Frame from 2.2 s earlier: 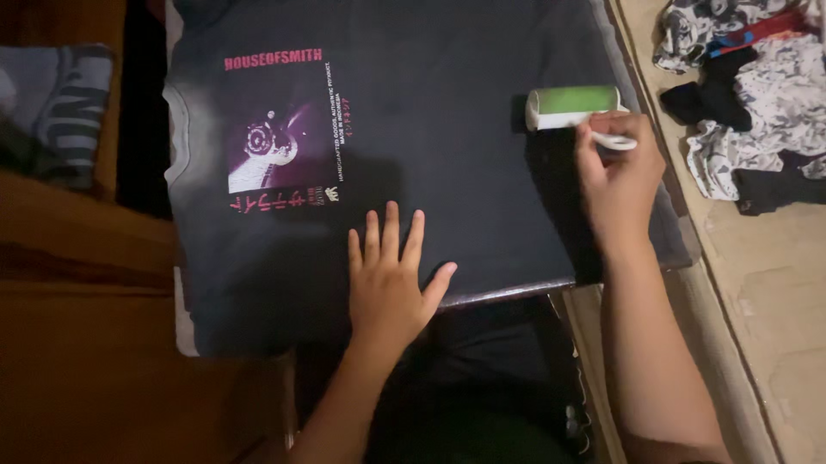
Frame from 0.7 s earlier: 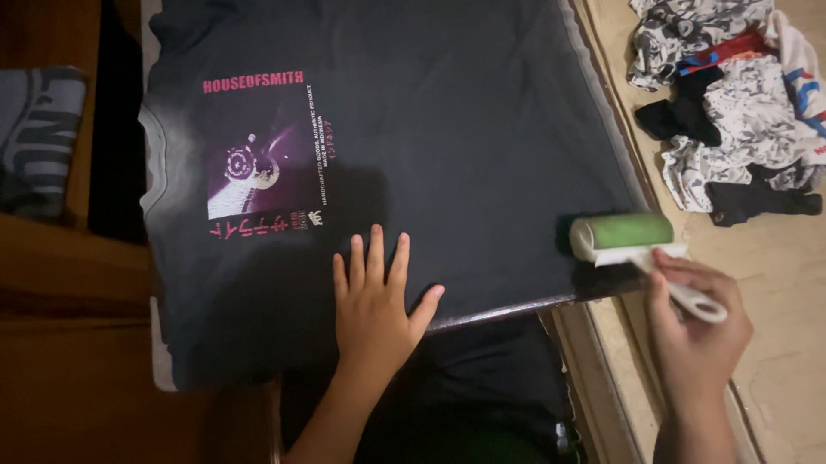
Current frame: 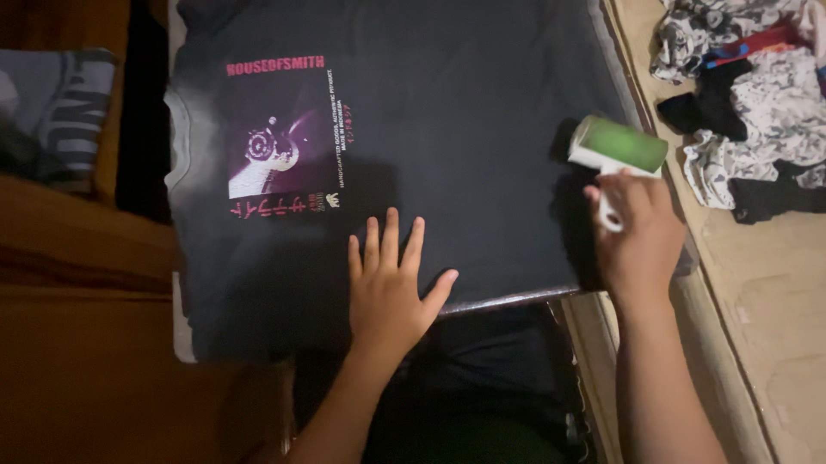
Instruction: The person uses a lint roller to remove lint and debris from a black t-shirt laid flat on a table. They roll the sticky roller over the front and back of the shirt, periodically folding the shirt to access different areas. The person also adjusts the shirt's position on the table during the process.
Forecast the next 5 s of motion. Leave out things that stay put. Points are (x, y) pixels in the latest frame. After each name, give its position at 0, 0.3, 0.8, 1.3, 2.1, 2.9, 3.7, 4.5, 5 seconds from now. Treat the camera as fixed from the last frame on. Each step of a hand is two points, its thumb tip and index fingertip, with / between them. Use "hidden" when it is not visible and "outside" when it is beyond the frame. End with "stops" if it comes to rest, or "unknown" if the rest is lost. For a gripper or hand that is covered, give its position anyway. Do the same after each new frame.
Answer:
green lint roller with white handle: (616, 155) (591, 244) (595, 203) (548, 246) (375, 308) (395, 220) (365, 212) (373, 199) (380, 195)
black printed t-shirt: (407, 142) (407, 142) (407, 142) (407, 142) (407, 142) (407, 142) (386, 138) (380, 129) (368, 131)
left hand: (453, 273)/(417, 220) (453, 274)/(416, 219) (312, 252)/(294, 222) (304, 266)/(272, 231) (247, 314)/(241, 302) (231, 330)/(213, 304) (283, 248)/(258, 207) (266, 192)/(250, 155) (244, 239)/(215, 199)
right hand: (592, 189)/(609, 184) (581, 276)/(592, 259) (622, 191)/(622, 193) (595, 205)/(596, 212) (380, 259)/(390, 264) (447, 193)/(433, 192) (396, 257)/(375, 250) (328, 256)/(308, 234) (343, 252)/(336, 243)

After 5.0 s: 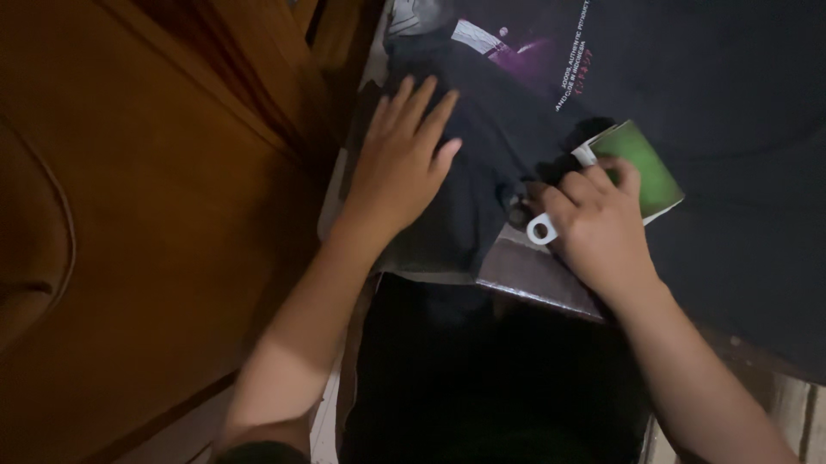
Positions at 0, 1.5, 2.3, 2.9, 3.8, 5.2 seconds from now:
green lint roller with white handle: (629, 177) (580, 241) (468, 219) (473, 211) (436, 175) (453, 185)
black printed t-shirt: (626, 106) (612, 118) (619, 119) stops
left hand: (457, 147)/(449, 95) (364, 280)/(362, 272) (371, 267)/(365, 234) (377, 278)/(362, 234) (369, 283)/(344, 258) (369, 233)/(368, 222)
right hand: (543, 210)/(542, 198) (496, 281)/(507, 277) (436, 296)/(418, 246) (477, 260)/(486, 236) (478, 199)/(494, 190) (506, 203)/(521, 198)

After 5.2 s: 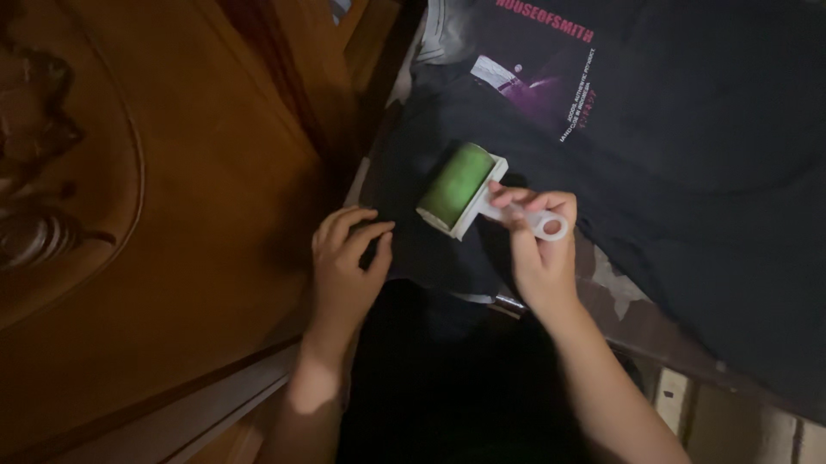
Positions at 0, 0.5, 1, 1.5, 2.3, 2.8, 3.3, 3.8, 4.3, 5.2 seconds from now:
green lint roller with white handle: (470, 195) (543, 247) (581, 256) (525, 245) (474, 232) (502, 232) (407, 159) (514, 274) (424, 134) (504, 235)
left hand: (389, 236)/(389, 226) (425, 198)/(426, 185) (512, 194)/(525, 149) (464, 166)/(474, 137) (346, 231)/(342, 216) (392, 244)/(369, 213) (395, 248)/(337, 205) (387, 248)/(343, 206) (385, 248)/(344, 207) (375, 246)/(380, 222)
right hand: (519, 213)/(532, 208) (605, 273)/(623, 264) (651, 291)/(673, 284) (594, 258)/(605, 246) (541, 235)/(541, 227) (557, 252)/(573, 244) (434, 173)/(462, 160) (537, 324)/(575, 318) (440, 152)/(471, 144) (530, 276)/(563, 270)

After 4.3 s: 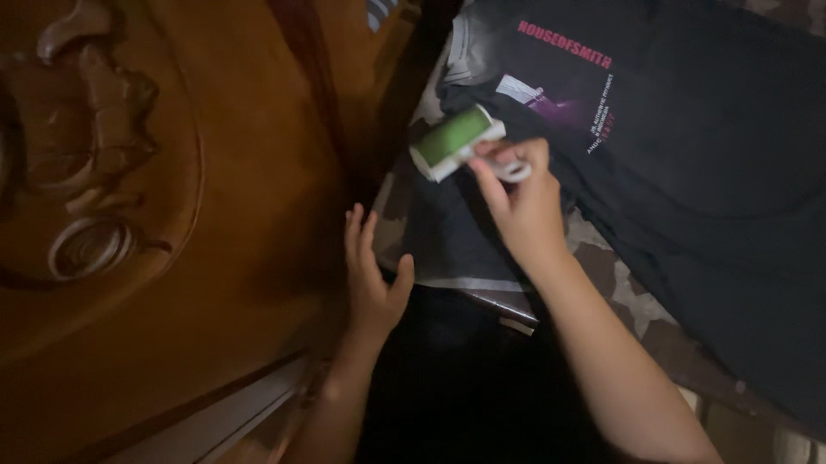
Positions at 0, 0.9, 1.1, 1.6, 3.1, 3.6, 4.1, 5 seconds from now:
green lint roller with white handle: (461, 144) (532, 247) (494, 177) (476, 149) (512, 196) (535, 234) (474, 106) (531, 207)
left hand: (410, 254)/(371, 212) (400, 252)/(406, 229) (402, 253)/(410, 234) (403, 255)/(409, 234) (417, 250)/(424, 232) stops
right hand: (476, 163)/(507, 156) (556, 289)/(591, 285) (511, 204)/(545, 197) (492, 175)/(525, 174) (529, 232)/(559, 229) (549, 277)/(584, 273) (486, 124)/(517, 123) (541, 247)/(576, 244)

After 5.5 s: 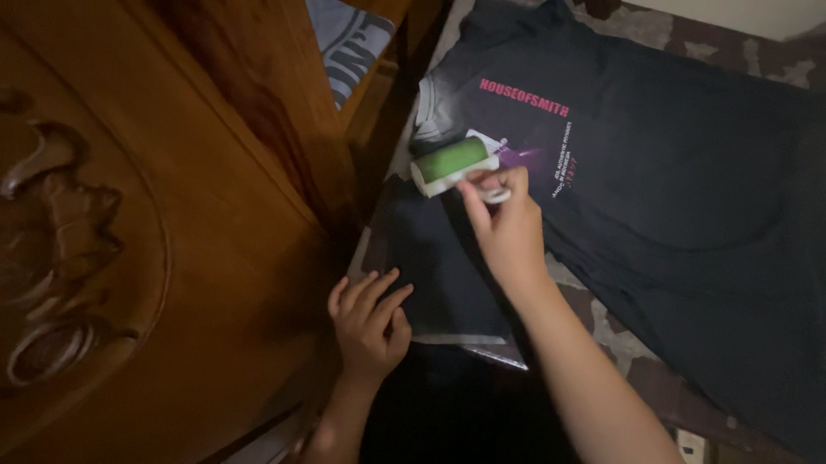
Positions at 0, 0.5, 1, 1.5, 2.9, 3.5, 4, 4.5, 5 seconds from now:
green lint roller with white handle: (457, 168) (514, 300) (493, 227) (487, 255) (440, 306) (440, 281) (451, 268) (463, 253) (424, 292)
left hand: (400, 306)/(408, 287) (399, 307)/(406, 288) (410, 311)/(411, 287) (503, 329)/(484, 265) (437, 325)/(419, 323) (436, 296)/(416, 293) (439, 280)/(421, 281) (452, 263)/(432, 261) (407, 322)/(392, 320)
right hand: (463, 186)/(493, 184) (522, 352)/(558, 345) (494, 274)/(523, 259) (489, 299)/(489, 280) (546, 309)/(536, 277) (551, 306)/(546, 282) (548, 306)/(544, 285) (548, 306)/(545, 287) (548, 307)/(552, 274)

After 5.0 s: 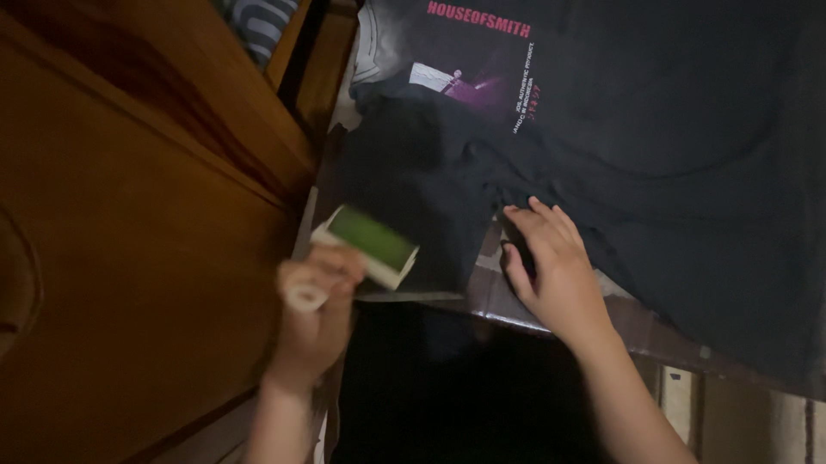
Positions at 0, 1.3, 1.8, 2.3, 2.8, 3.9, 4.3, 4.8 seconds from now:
green lint roller with white handle: (363, 250) (573, 188) (652, 191) (659, 203) (679, 236) (822, 247) outside (808, 243)
black printed t-shirt: (581, 129) (581, 129) (581, 129) (597, 139) (608, 139) (636, 140) stops
left hand: (346, 284)/(331, 283) (619, 254)/(602, 229) (463, 210)/(451, 173) (374, 232)/(375, 214) (354, 257)/(327, 219) (665, 319)/(650, 308) (666, 304)/(677, 253) (671, 297)/(673, 245)
right hand: (507, 248)/(508, 212) (546, 268)/(602, 221) (619, 228)/(645, 213) (637, 259)/(638, 222) (664, 283)/(671, 259) (788, 331)/(797, 269) (800, 327)/(818, 294) (773, 293)/(799, 267)

